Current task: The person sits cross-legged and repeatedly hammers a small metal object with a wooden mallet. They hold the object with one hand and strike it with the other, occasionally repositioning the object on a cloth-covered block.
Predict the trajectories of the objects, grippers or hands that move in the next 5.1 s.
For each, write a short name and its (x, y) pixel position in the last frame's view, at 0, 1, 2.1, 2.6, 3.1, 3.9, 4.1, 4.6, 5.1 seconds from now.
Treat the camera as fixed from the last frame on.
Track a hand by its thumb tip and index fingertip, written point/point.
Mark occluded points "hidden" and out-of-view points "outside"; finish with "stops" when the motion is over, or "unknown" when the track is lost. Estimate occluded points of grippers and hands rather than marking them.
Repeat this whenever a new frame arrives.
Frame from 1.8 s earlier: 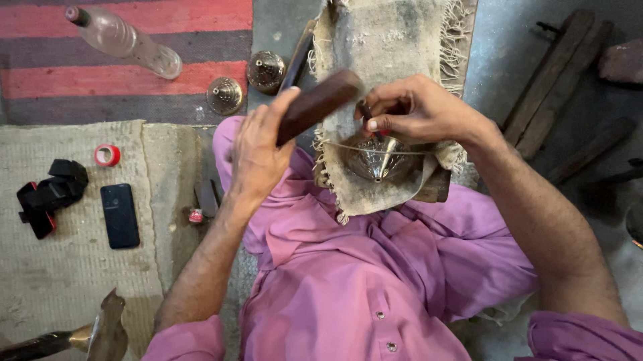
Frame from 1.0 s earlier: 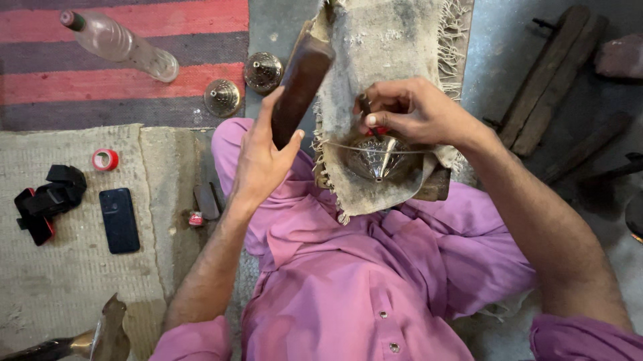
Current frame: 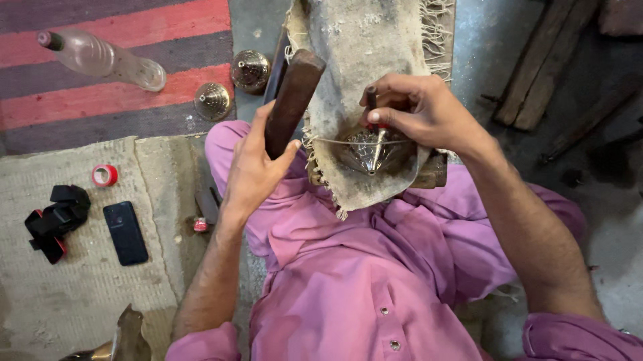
dark wooden mallet stick: (285, 114) (287, 107) (289, 100) (283, 90) (291, 89) (272, 104) (281, 125) (277, 129) (277, 129)
small chisel with red tape: (377, 114) (370, 118) (371, 118) (371, 117) (372, 115) (423, 89) (437, 137) (426, 151) (430, 157)
engraved brass cone: (373, 150) (373, 150) (373, 150) (373, 150) (373, 150) (373, 150) (373, 150) (386, 144) (387, 140)
left hand: (295, 145)/(276, 103) (276, 124)/(291, 74) (273, 113)/(292, 68) (278, 115)/(295, 68) (293, 111)/(285, 52) (275, 131)/(263, 85) (285, 150)/(283, 109) (371, 166)/(405, 126) (405, 159)/(377, 117)
right hand: (372, 118)/(367, 101) (367, 121)/(364, 108) (366, 123)/(375, 114) (369, 118)/(379, 117) (364, 118)/(375, 114) (434, 72)/(432, 67) (444, 122)/(443, 115) (422, 143)/(422, 129) (429, 151)/(427, 142)

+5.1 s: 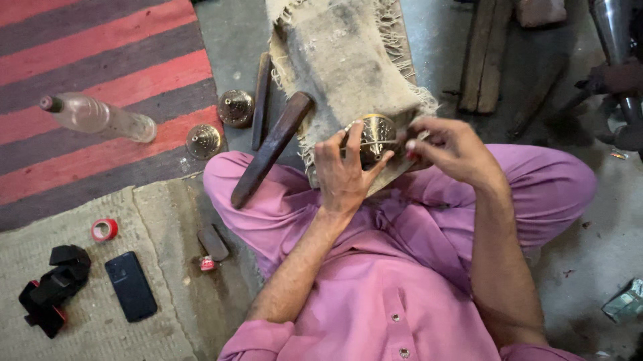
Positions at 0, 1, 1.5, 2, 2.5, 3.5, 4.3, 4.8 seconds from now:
dark wooden mallet stick: (271, 149) (288, 145) (286, 131) (280, 124) (287, 115) (283, 115) (283, 121) (284, 107)
small chisel with red tape: (413, 150) (363, 124) (363, 126) (362, 120) (364, 120) (361, 121) (363, 114) (359, 121)
left hand: (392, 156)/(359, 122) (302, 167)/(284, 148) (267, 138)/(283, 98) (274, 149)/(264, 99) (272, 131)/(276, 89) (262, 118)/(280, 84) (291, 142)/(273, 107) (261, 128)/(279, 89)
right hand: (411, 145)/(407, 138) (362, 128)/(359, 114) (365, 124)/(356, 109) (365, 118)/(361, 107) (364, 117)/(363, 109) (363, 119)/(357, 108) stops

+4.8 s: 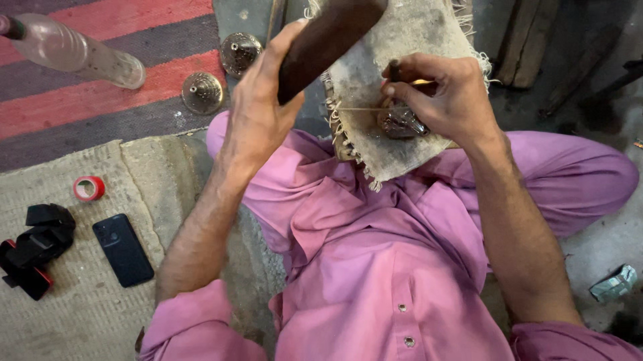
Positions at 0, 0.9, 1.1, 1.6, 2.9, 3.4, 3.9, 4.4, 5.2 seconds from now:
dark wooden mallet stick: (306, 60) (315, 68) (314, 67) (309, 68) (303, 61) (313, 41) (315, 40) (319, 57) (326, 35)
small chisel with red tape: (392, 85) (394, 83) (395, 83) (394, 85) (406, 83) (399, 82) stops
left hand: (275, 83)/(304, 37) (297, 88)/(308, 36) (300, 90)/(306, 34) (282, 72)/(312, 27) (328, 99)/(288, 56) (301, 72)/(313, 14) (311, 75)/(304, 4) (291, 59)/(330, 19) (318, 70)/(321, 2)

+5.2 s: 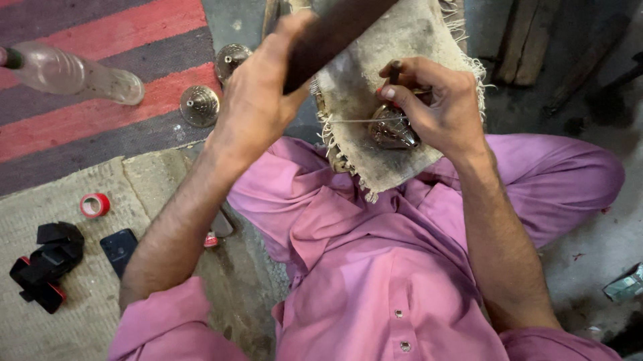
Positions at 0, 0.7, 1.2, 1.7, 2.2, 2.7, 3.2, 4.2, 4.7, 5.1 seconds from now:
dark wooden mallet stick: (313, 48) (296, 60) (305, 66) (320, 47) (319, 51) (313, 54) (311, 48) (273, 56) (264, 158) (286, 165)
small chisel with red tape: (391, 88) (415, 96) (406, 101) (404, 98) (404, 95) (402, 98) (402, 95) (406, 96) (390, 86) (365, 94)
left hand: (308, 82)/(306, 17) (279, 91)/(286, 31) (297, 94)/(299, 38) (304, 50)/(349, 5) (296, 74)/(323, 10) (297, 51)/(337, 12) (298, 47)/(335, 7) (273, 49)/(307, 18) (293, 164)/(273, 152) (313, 175)/(291, 162)
right hand: (388, 88)/(389, 72) (415, 77)/(414, 69) (402, 95)/(404, 87) (398, 95)/(407, 85) (400, 91)/(405, 80) (400, 92)/(405, 72) (400, 90)/(403, 75) (406, 83)/(403, 76) (393, 93)/(383, 75) (367, 104)/(354, 90)

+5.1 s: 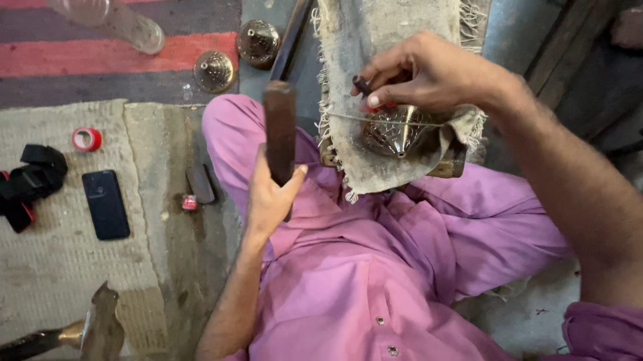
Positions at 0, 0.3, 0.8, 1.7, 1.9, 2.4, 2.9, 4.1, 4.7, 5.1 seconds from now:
dark wooden mallet stick: (280, 148) (285, 133) (284, 109) (299, 112) (302, 112) (294, 110) (298, 116) (282, 109) (295, 96) (308, 96)
small chisel with red tape: (372, 98) (374, 97) (372, 96) (375, 98) (377, 99) (379, 100) (384, 99) (397, 91) (391, 97) (392, 97)
left hand: (304, 166)/(286, 147) (307, 156)/(283, 140) (308, 132)/(277, 92) (298, 132)/(283, 90) (301, 133)/(286, 88) (300, 126)/(280, 81) (301, 129)/(292, 81) (302, 133)/(274, 96) (302, 126)/(287, 70) (307, 117)/(303, 52)
right hand: (371, 108)/(363, 92) (371, 110)/(361, 91) (370, 107)/(362, 94) (374, 108)/(366, 98) (377, 108)/(369, 103) (378, 110)/(370, 104) (380, 106)/(370, 100) (398, 94)/(392, 90) (387, 103)/(393, 96) (389, 102)/(383, 92)

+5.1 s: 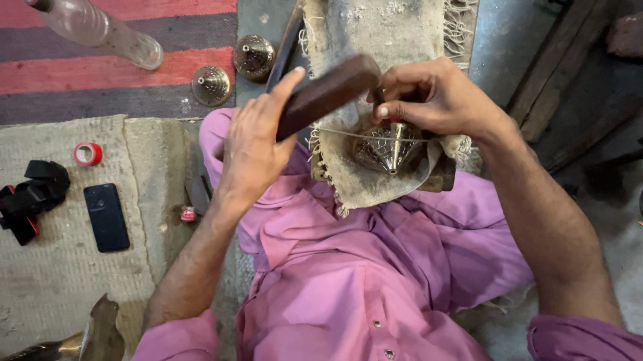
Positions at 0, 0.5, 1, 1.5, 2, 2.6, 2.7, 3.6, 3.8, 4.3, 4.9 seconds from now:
dark wooden mallet stick: (299, 111) (296, 101) (295, 99) (286, 81) (291, 98) (280, 102) (284, 110) (280, 113) (280, 113) (288, 111) (300, 104)
small chisel with red tape: (384, 110) (382, 110) (383, 110) (384, 109) (380, 111) (453, 91) (447, 117) (438, 170) (438, 170) (416, 133) (398, 123)
left hand: (301, 131)/(294, 70) (290, 123)/(297, 70) (290, 118)/(293, 63) (293, 107)/(293, 52) (285, 118)/(286, 66) (285, 132)/(277, 85) (286, 135)/(286, 86) (402, 162)/(387, 120) (410, 160)/(387, 125) (302, 128)/(285, 94) (307, 128)/(296, 94)
right hand: (381, 115)/(376, 106) (379, 115)/(376, 105) (380, 115)/(376, 105) (381, 112)/(374, 108) (378, 115)/(375, 107) (461, 75)/(460, 67) (453, 104)/(450, 96) (431, 163)/(434, 145) (436, 161)/(437, 143) (413, 124)/(421, 111) (394, 118)/(399, 105)

